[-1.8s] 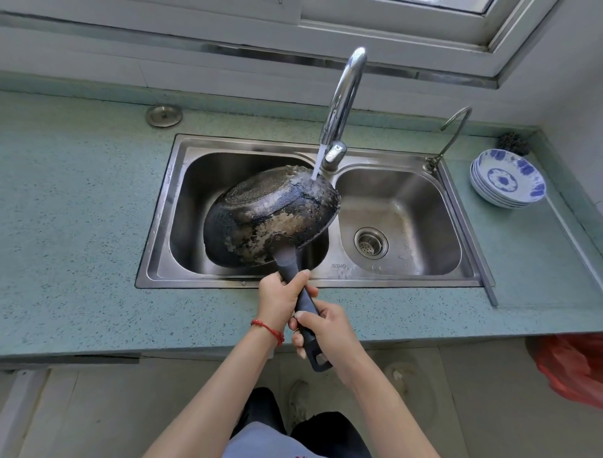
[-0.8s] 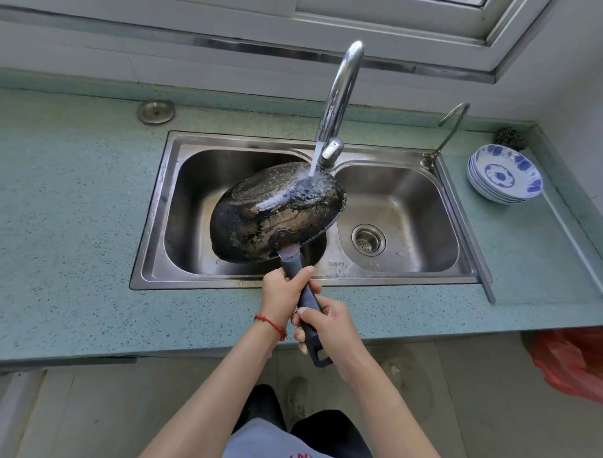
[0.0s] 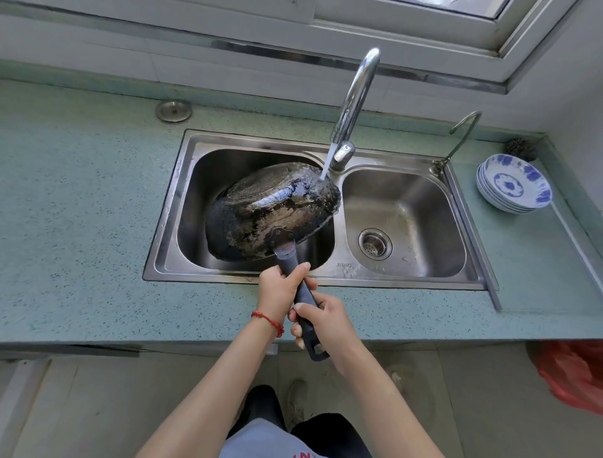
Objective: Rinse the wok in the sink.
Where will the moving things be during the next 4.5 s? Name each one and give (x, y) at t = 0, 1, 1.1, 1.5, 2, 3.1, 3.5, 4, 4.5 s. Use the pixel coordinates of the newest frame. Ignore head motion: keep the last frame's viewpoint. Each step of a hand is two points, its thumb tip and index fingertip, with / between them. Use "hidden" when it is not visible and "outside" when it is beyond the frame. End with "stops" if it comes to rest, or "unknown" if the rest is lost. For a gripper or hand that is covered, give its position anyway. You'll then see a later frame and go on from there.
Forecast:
black wok with long handle: (272, 212) (289, 213) (286, 213) (261, 200) (236, 188) (231, 165) (216, 169) (233, 173) (239, 178)
left hand: (308, 263)/(306, 273) (321, 263)/(319, 272) (321, 263)/(318, 272) (311, 254)/(318, 272) (312, 249)/(305, 276) (310, 256)/(312, 282) (308, 258)/(309, 282) (288, 253)/(294, 272) (289, 254)/(294, 273)
right hand: (295, 309)/(293, 313) (307, 306)/(305, 310) (306, 305)/(303, 307) (302, 306)/(299, 299) (303, 282)/(297, 266) (298, 300)/(295, 311) (297, 298)/(297, 293) (289, 295)/(289, 319) (288, 292)/(282, 312)

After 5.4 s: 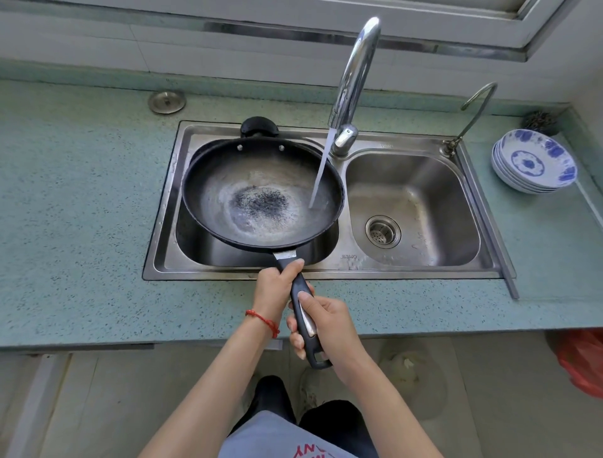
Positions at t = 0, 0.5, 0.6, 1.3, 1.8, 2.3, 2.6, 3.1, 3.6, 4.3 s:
black wok with long handle: (263, 196) (262, 206) (263, 211) (265, 223) (263, 223) (258, 227) (256, 223) (267, 220) (278, 213) (285, 209)
left hand: (308, 257)/(303, 279) (302, 269)/(303, 290) (302, 273)/(302, 294) (298, 272)/(299, 293) (296, 267)/(290, 279) (290, 262)/(285, 275) (290, 262)/(284, 274) (289, 261)/(291, 272) (279, 263)/(291, 273) (292, 258)/(299, 270)
right hand: (296, 292)/(293, 315) (294, 303)/(290, 328) (295, 307)/(290, 333) (289, 301)/(282, 324) (277, 293)/(278, 314) (276, 277)/(276, 299) (276, 276)/(282, 297) (339, 217)/(335, 226) (336, 137)/(331, 147) (342, 151)/(339, 161)

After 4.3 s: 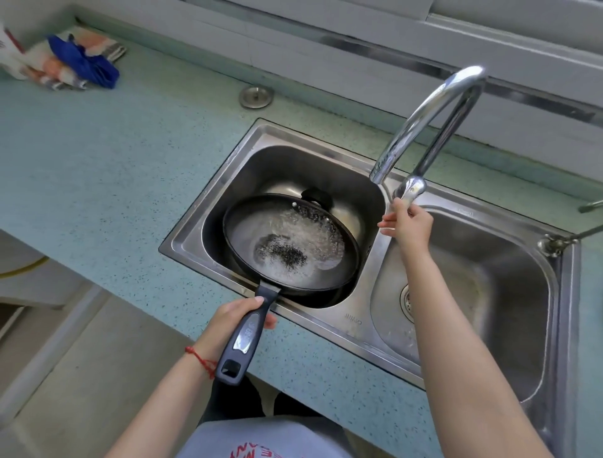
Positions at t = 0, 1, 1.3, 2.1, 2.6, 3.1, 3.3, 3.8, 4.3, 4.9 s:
black wok with long handle: (290, 246) (265, 247) (254, 246) (250, 242) (231, 229) (223, 208) (220, 198) (215, 171) (243, 189) (242, 208)
left hand: (268, 301)/(277, 313) (272, 298)/(276, 312) (271, 294)/(274, 312) (265, 308)/(265, 318) (261, 307)/(263, 329) (263, 316)/(258, 333) (259, 311)/(251, 329) (254, 300)/(251, 323) (258, 299)/(252, 311) (255, 304)/(248, 319)
right hand: (396, 202)/(388, 211) (277, 297)/(268, 317) (240, 302)/(242, 327) (229, 330)/(224, 343) (220, 344)/(214, 356) (210, 357)/(208, 359) (209, 353)/(207, 351) (225, 337)/(214, 337) (221, 337)/(215, 345) (226, 349)/(213, 353)

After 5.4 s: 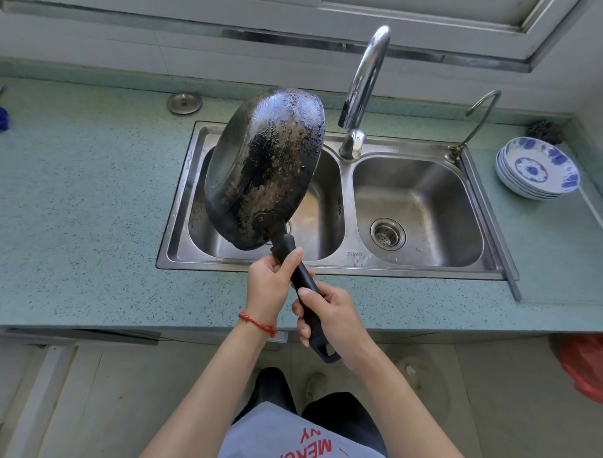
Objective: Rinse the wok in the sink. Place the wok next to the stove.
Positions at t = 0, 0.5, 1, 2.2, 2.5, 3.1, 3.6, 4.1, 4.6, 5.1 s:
black wok with long handle: (265, 168) (265, 174) (265, 175) (258, 163) (245, 154) (223, 151) (188, 143) (153, 156) (59, 257) outside
left hand: (300, 249)/(301, 263) (300, 252)/(302, 267) (300, 253)/(302, 267) (295, 250)/(303, 266) (300, 248)/(304, 265) (291, 243)/(307, 260) (261, 233)/(269, 244) (247, 231)/(261, 247) (211, 279)/(233, 297) (110, 446)/(140, 450)
right hand: (297, 290)/(289, 290) (298, 294)/(288, 292) (298, 296)/(289, 296) (296, 291)/(284, 289) (298, 294)/(290, 275) (274, 279)/(280, 276) (251, 263)/(255, 282) (247, 266)/(236, 261) (235, 315)/(235, 322) outside

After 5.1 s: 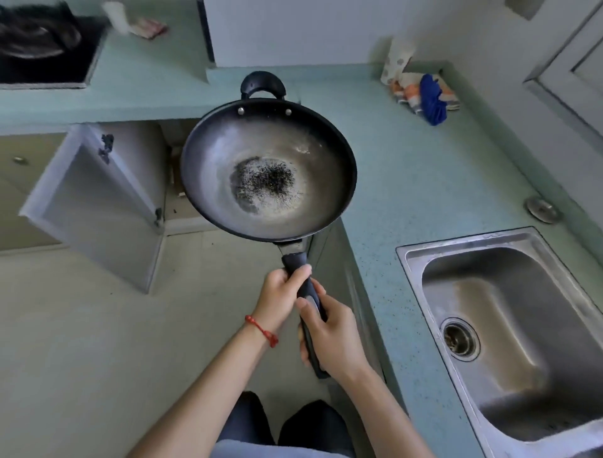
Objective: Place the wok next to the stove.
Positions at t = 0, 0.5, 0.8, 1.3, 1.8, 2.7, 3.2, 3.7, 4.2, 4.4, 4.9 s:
black wok with long handle: (269, 172) (72, 150) outside outside outside outside outside outside outside outside outside
left hand: (309, 268)/(318, 288) (156, 240)/(159, 254) (90, 227)/(93, 238) outside/(11, 207) outside outside outside outside outside outside outside
right hand: (301, 299)/(295, 289) (144, 271)/(146, 266) (75, 257)/(74, 258) outside/(4, 230) outside outside outside outside outside outside outside

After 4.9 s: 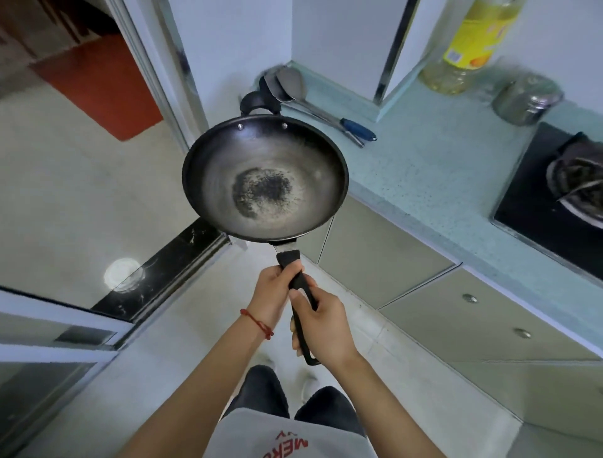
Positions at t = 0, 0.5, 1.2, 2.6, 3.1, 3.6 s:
black wok with long handle: (265, 180) (333, 157) (464, 152) (476, 108) (495, 113) (498, 114)
left hand: (301, 262)/(308, 277) (338, 248)/(338, 263) (452, 236)/(455, 247) (475, 178)/(490, 183) (511, 186)/(523, 192) (517, 185)/(535, 191)
right hand: (296, 292)/(288, 282) (322, 273)/(312, 275) (442, 253)/(440, 251) (467, 188)/(460, 186) (515, 195)/(520, 199) (525, 196)/(527, 209)

